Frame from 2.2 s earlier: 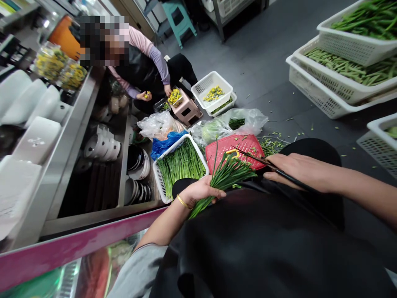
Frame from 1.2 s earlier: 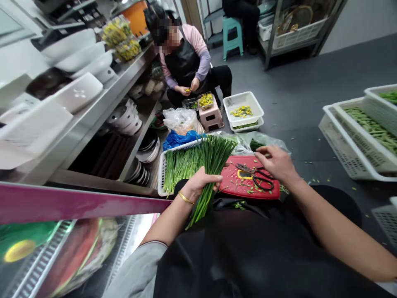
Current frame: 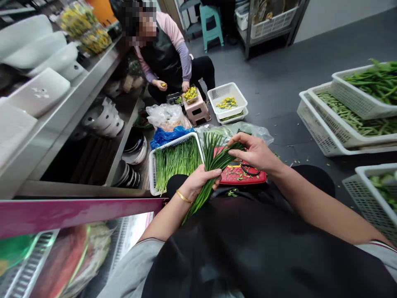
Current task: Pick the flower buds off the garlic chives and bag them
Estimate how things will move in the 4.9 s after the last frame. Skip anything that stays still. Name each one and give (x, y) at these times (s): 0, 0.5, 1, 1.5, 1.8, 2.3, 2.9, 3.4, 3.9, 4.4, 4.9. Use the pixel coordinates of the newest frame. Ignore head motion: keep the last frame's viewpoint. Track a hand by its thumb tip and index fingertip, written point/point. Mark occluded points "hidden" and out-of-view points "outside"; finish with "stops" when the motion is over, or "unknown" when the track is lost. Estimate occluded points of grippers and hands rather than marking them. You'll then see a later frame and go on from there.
loose bunch of garlic chives: (208, 175) (214, 173) (214, 171) (214, 169) (214, 169) (214, 173) (221, 173) (218, 175) stops
left hand: (224, 171)/(218, 176) (230, 174)/(221, 180) (230, 174)/(221, 179) (230, 171)/(223, 175) (230, 170)/(226, 173) (229, 173)/(225, 175) (231, 181)/(227, 183) (229, 183)/(229, 183) (231, 186)/(232, 185) (227, 185)/(227, 185) (230, 182)/(226, 184)
right hand: (229, 152)/(228, 148) (228, 144)/(228, 142) (235, 147)/(238, 145) (237, 156)/(238, 157) (251, 137)/(247, 147) (232, 159)/(234, 159) (248, 132)/(241, 140) (226, 164)/(223, 163) unknown

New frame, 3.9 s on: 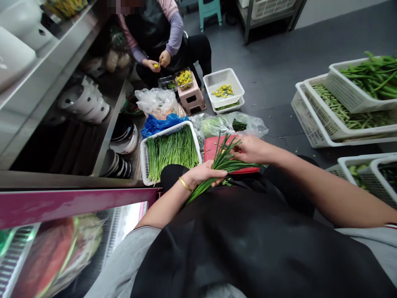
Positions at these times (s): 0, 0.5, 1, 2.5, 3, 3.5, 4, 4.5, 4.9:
loose bunch of garlic chives: (216, 166) (213, 167) (214, 166) (211, 165) (212, 167) (197, 160) (201, 121) (213, 125) (209, 124)
left hand: (229, 175)/(229, 175) (225, 174)/(224, 174) (228, 171)/(222, 173) (221, 174)/(211, 178) (220, 178)/(211, 181) (207, 161)/(201, 165) (201, 94)/(198, 102) (208, 128)/(222, 116) (218, 131)/(215, 130)

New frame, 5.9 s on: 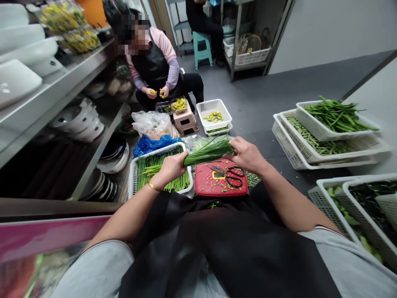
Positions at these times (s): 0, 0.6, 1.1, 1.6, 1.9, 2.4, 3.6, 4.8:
loose bunch of garlic chives: (195, 156) (189, 156) (192, 160) (195, 152) (179, 151) (146, 160) (171, 162) (178, 172)
left hand: (183, 167)/(187, 160) (177, 173)/(183, 167) (180, 173)/(184, 170) (182, 156)/(188, 152) (172, 152)/(177, 149) (151, 159)/(149, 156) (175, 161)/(173, 159) (180, 172)/(177, 166)
right hand: (222, 155)/(223, 148) (232, 147)/(233, 147) (221, 150)/(223, 149) (224, 143)/(228, 145) (228, 146)/(232, 148) (194, 162)/(196, 164) (218, 182)/(219, 186) (214, 173)/(215, 176)

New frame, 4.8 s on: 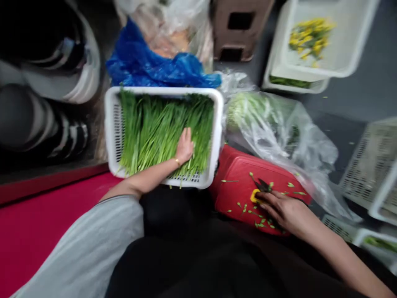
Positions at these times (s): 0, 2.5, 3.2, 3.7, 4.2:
clear plastic bag of bundled chives: (279, 132) (279, 132) (292, 129) (285, 117) (278, 103)
left hand: (192, 143)/(189, 128) (257, 180)/(252, 187) (321, 201)/(311, 211) unknown
right hand: (265, 203)/(258, 197) (282, 208)/(276, 192) (305, 183)/(328, 149) (343, 139)/(325, 136) (371, 138)/(395, 115)

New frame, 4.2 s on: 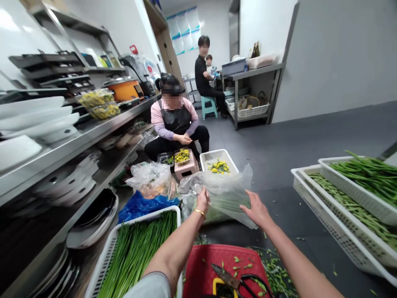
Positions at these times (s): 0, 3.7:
clear plastic bag of bundled chives: (222, 199) (222, 223)
left hand: (205, 183)/(211, 194) (208, 198)/(204, 204)
right hand: (245, 203)/(246, 191) (225, 205)/(230, 211)

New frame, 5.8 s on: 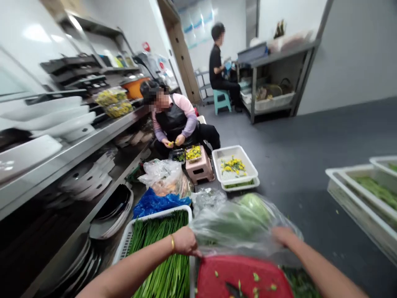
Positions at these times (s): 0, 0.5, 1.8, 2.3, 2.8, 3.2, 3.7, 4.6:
black-handled scissors: (236, 291) (236, 291) (236, 291) (236, 291) (236, 291) (236, 291) (236, 291) outside
clear plastic bag of bundled chives: (242, 225) (239, 210) (235, 208) (246, 208) (246, 212) (249, 209) (246, 209) (239, 222)
left hand: (200, 253)/(190, 249) (204, 193)/(197, 191) (227, 210)/(230, 213) (221, 191)/(220, 191) (226, 205)/(221, 204) (236, 235)/(242, 230) (222, 236)/(220, 233) (202, 277)/(207, 263)
right hand: (254, 215)/(254, 210) (267, 230)/(282, 233) (251, 206)/(250, 203) (268, 201)/(273, 201) unknown

